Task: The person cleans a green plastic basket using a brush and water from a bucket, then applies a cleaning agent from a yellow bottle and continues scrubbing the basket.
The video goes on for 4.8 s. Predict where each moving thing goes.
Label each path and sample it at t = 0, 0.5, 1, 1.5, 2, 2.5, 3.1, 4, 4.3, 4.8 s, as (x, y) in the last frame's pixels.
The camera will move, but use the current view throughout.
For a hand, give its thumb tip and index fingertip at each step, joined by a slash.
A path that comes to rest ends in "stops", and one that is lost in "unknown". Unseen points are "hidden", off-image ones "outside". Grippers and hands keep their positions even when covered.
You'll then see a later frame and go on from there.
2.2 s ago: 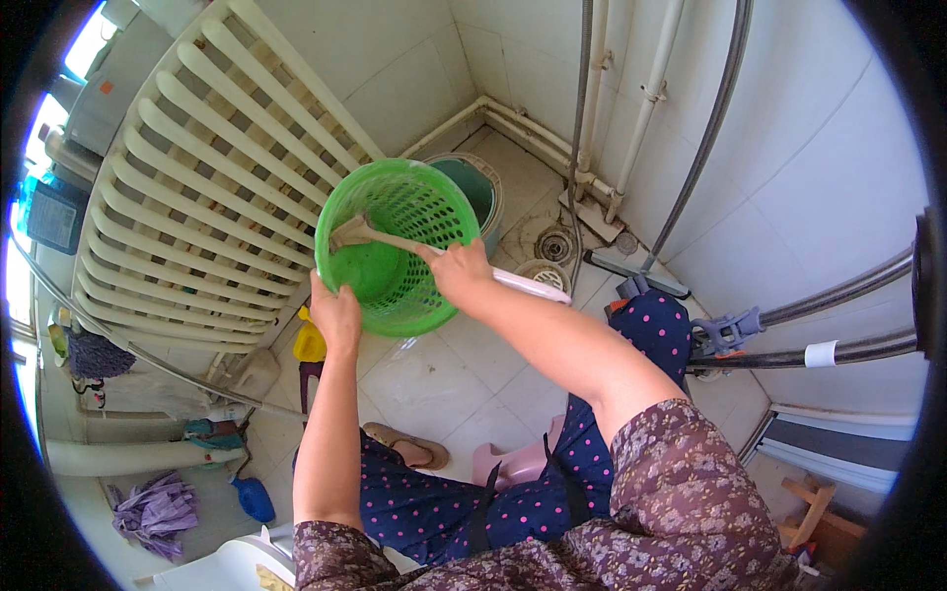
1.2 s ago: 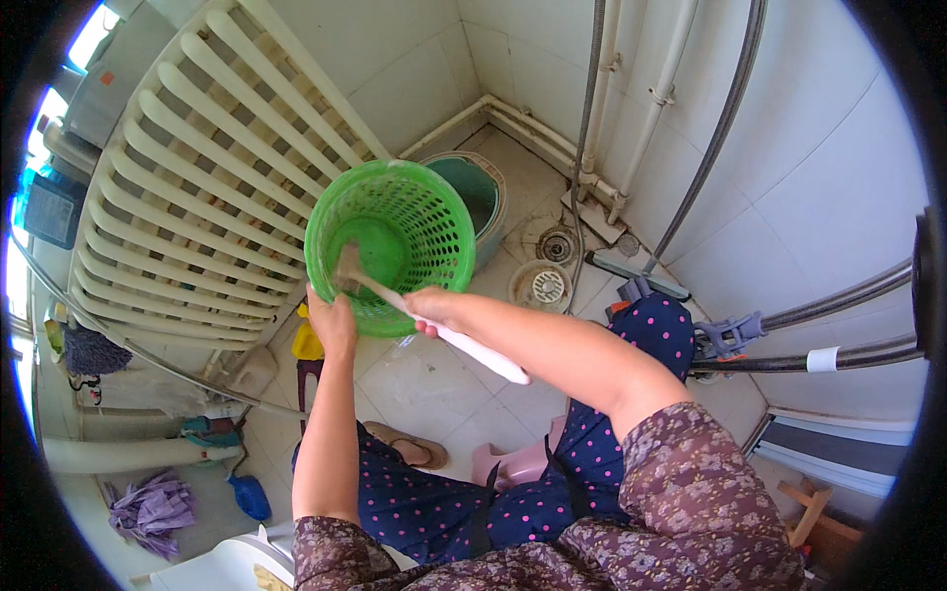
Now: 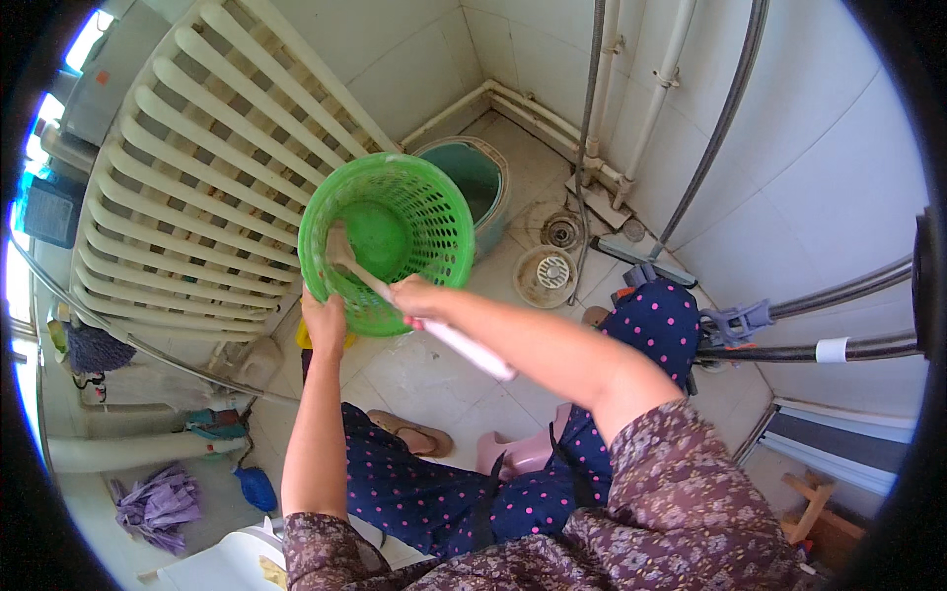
green plastic basket: (385, 244) (396, 242) (394, 245) (403, 244) (406, 244) (401, 245) (396, 251) (396, 244) (396, 242) (405, 238)
long-handled pink scrub brush: (416, 309) (450, 203) (437, 281) (412, 296) (421, 306) (438, 285) (479, 314) (511, 219) (482, 317) (520, 225)
left hand: (334, 296)/(322, 270) (338, 278)/(329, 254) (341, 288)/(330, 267) (356, 291)/(342, 265) (358, 292)/(343, 268) (361, 297)/(344, 273) (355, 299)/(334, 272) (369, 292)/(344, 267) (374, 293)/(349, 270) (388, 290)/(361, 264)
right hand: (392, 292)/(386, 302) (441, 213)/(423, 197) (434, 287)/(419, 277) (400, 287)/(396, 269) (406, 299)/(396, 284) (433, 284)/(427, 258) (460, 306)/(459, 313) (528, 233)/(510, 214) (463, 319)/(459, 309) (514, 232)/(509, 221)

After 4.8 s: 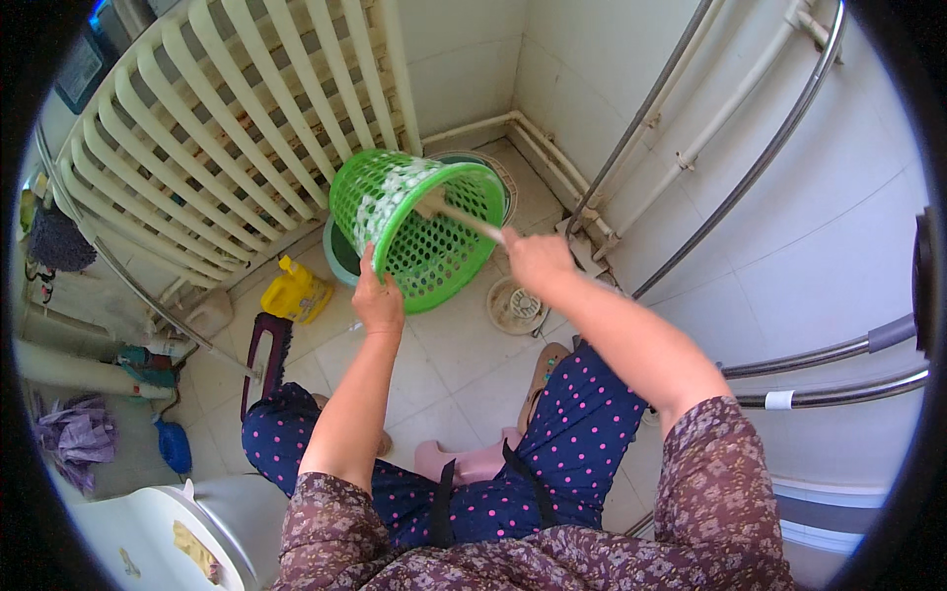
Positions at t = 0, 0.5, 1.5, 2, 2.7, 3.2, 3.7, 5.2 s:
green plastic basket: (417, 229) (403, 232) (404, 235) (398, 235) (395, 235) (402, 228) (398, 241) (409, 235)
long-handled pink scrub brush: (525, 248) (488, 288) (529, 247) (506, 340) (536, 321) (496, 327) (486, 318) (498, 227)
left hand: (383, 274)/(368, 241) (365, 282)/(347, 258) (355, 288)/(339, 272) (355, 285)/(339, 269) (363, 286)/(345, 261) (377, 289)/(345, 278) (364, 182)/(357, 145) (361, 271)/(354, 240)
right hand: (519, 253)/(516, 242) (485, 293)/(480, 287) (524, 253)/(523, 245) (500, 338)/(494, 341) (532, 325)/(529, 324) (498, 333)/(497, 330) (491, 331)/(490, 318) (488, 236)/(472, 213)

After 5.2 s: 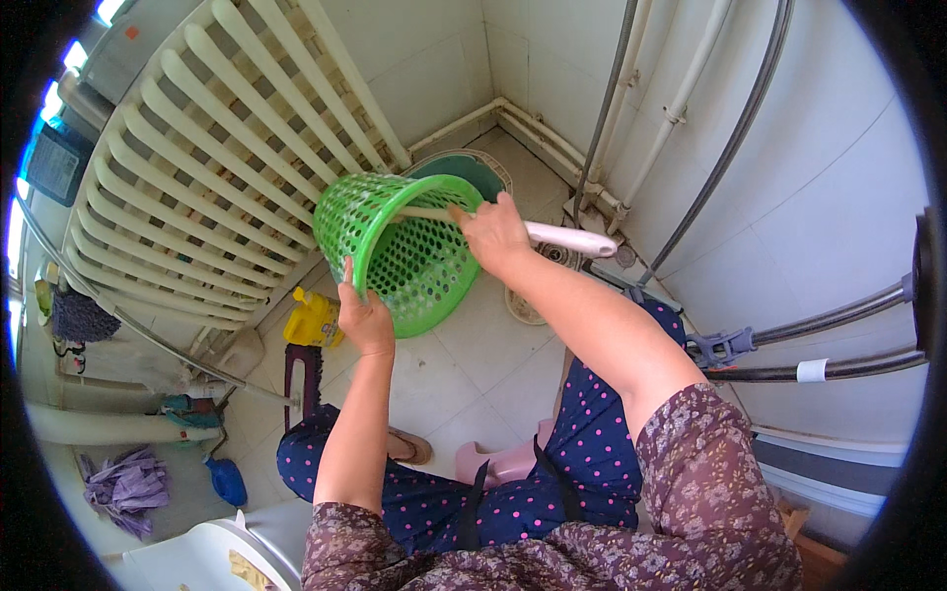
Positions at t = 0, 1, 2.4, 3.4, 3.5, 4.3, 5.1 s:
green plastic basket: (402, 250) (415, 249) (389, 244) (388, 247) (389, 248) (388, 217) (359, 216)
long-handled pink scrub brush: (491, 223) (477, 299) (533, 279) (524, 360) (545, 330) (584, 315) (562, 251)
left hand: (363, 293)/(350, 266) (365, 291)/(356, 263) (366, 282)/(349, 249) (362, 286)/(346, 258) (361, 287)/(345, 258) (348, 266)/(335, 252) (324, 273)/(305, 263)
right hand: (483, 235)/(463, 214) (469, 302)/(459, 288) (532, 292)/(531, 281) (528, 351)/(523, 342) (543, 334)/(540, 326) (595, 328)/(590, 313) (567, 262)/(560, 246)

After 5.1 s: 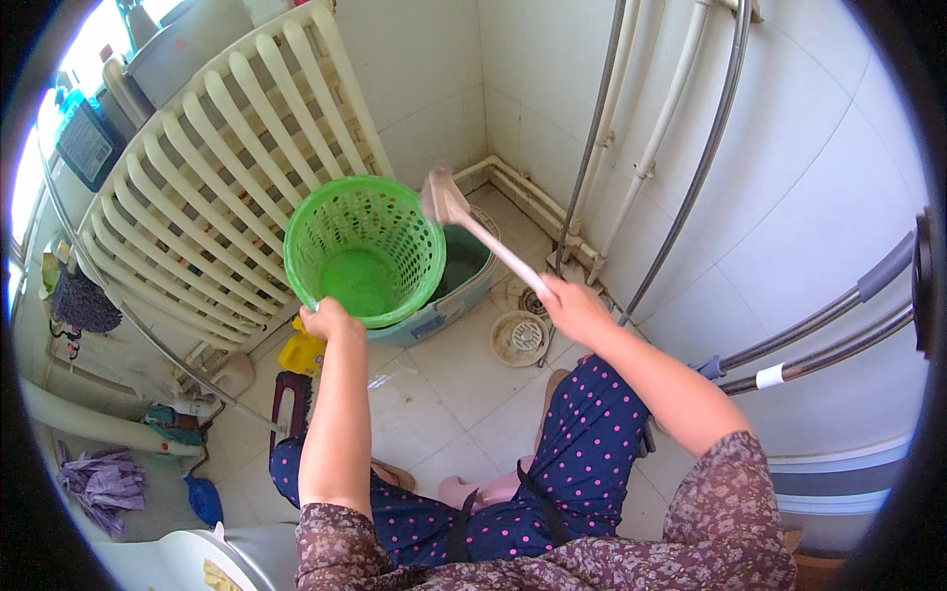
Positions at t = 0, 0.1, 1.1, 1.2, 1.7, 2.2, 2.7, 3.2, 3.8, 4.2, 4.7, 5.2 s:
green plastic basket: (364, 253) (360, 252) (394, 263) (389, 258) (395, 262) (396, 264) stops
long-handled pink scrub brush: (542, 290) (556, 332) (491, 283) (515, 310) (496, 305) (446, 326) (502, 358) (445, 343) (510, 348) (456, 365) (527, 345) (513, 359)
left hand: (328, 301)/(311, 291) (328, 300)/(313, 290) (350, 303)/(341, 291) (348, 302)/(340, 290) (354, 302)/(348, 290) (352, 306)/(346, 293) (364, 307)/(354, 287) (350, 308)/(346, 295) (371, 311)/(354, 284) (350, 306)/(345, 289) (364, 305)/(346, 283) (361, 313)/(351, 299)
right hand: (546, 299)/(540, 285) (566, 340)/(559, 325) (494, 294)/(497, 278) (512, 318)/(514, 302) (492, 314)/(492, 300) (452, 334)/(454, 318) (495, 353)/(488, 348) (458, 357)/(460, 338) (501, 348)/(495, 342) (472, 385)/(472, 356) (530, 362)/(531, 355) (527, 385)/(526, 361)

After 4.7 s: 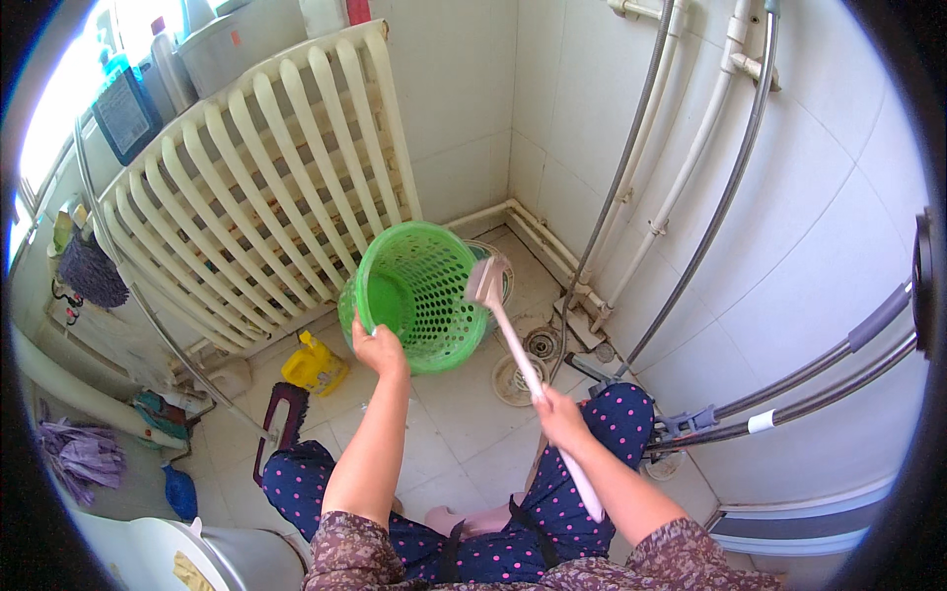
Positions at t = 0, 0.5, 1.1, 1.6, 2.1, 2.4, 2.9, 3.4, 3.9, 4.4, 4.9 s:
long-handled pink scrub brush: (533, 384) (520, 396) (513, 350) (519, 360) (476, 373) (503, 377) (488, 338) (495, 339) (506, 327) (488, 341) (517, 353)
left hand: (377, 329)/(363, 305) (374, 336)/(366, 321) (375, 349)/(365, 332) (397, 361)/(362, 352) (368, 272)/(358, 235) (383, 263)/(373, 248) (360, 307)/(355, 289) (378, 310)/(371, 297) (365, 314)/(362, 300) (385, 314)/(377, 297) (373, 315)/(364, 296)
right hand: (534, 400)/(535, 393) (531, 422)/(531, 399) (517, 364)/(516, 351) (522, 374)/(519, 366) (476, 379)/(470, 366) (510, 386)/(505, 369) (497, 353)/(493, 332) (496, 352)/(496, 337) (508, 344)/(508, 326) (495, 357)/(493, 340) (518, 361)/(518, 351)

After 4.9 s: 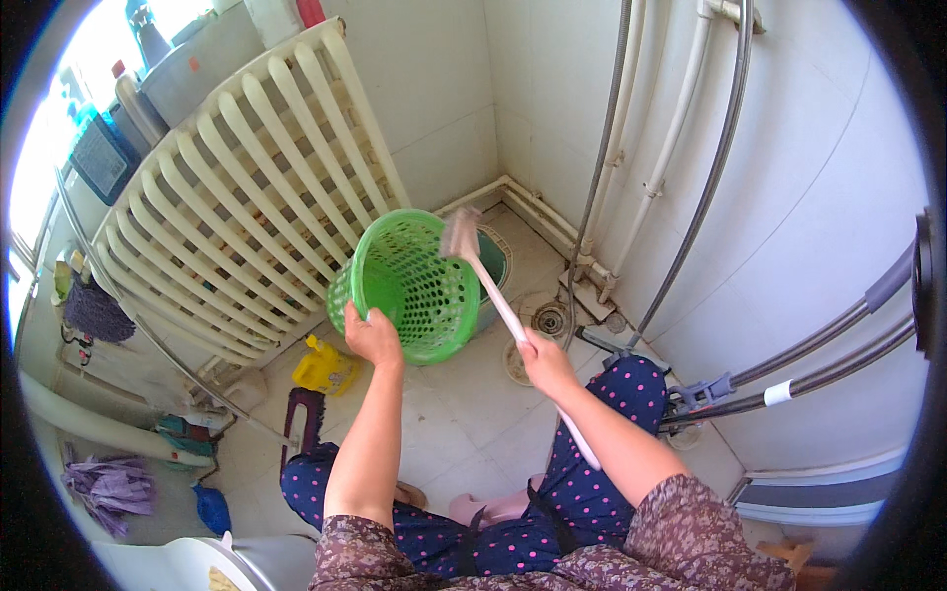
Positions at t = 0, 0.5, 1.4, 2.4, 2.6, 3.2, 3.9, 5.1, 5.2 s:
green plastic basket: (407, 285) (401, 290) (401, 302) stops
long-handled pink scrub brush: (519, 335) (519, 373) (488, 392) (498, 364) (510, 308) (469, 395) (469, 406) (535, 321) (525, 305)
left hand: (369, 312)/(358, 295) (366, 318)/(355, 302) (387, 323)/(380, 300) (369, 331)/(364, 310) (372, 331)/(367, 310) (365, 329)/(361, 312) (372, 330)/(369, 306) (367, 335)/(361, 312) (367, 336)/(360, 313)
right hand: (520, 343)/(520, 333) (518, 374)/(518, 355) (493, 391)/(484, 381) (494, 368)/(483, 361) (505, 314)/(489, 296) (467, 390)/(460, 391) (460, 396)/(450, 389) (535, 331)/(528, 322) (533, 319)/(524, 307)

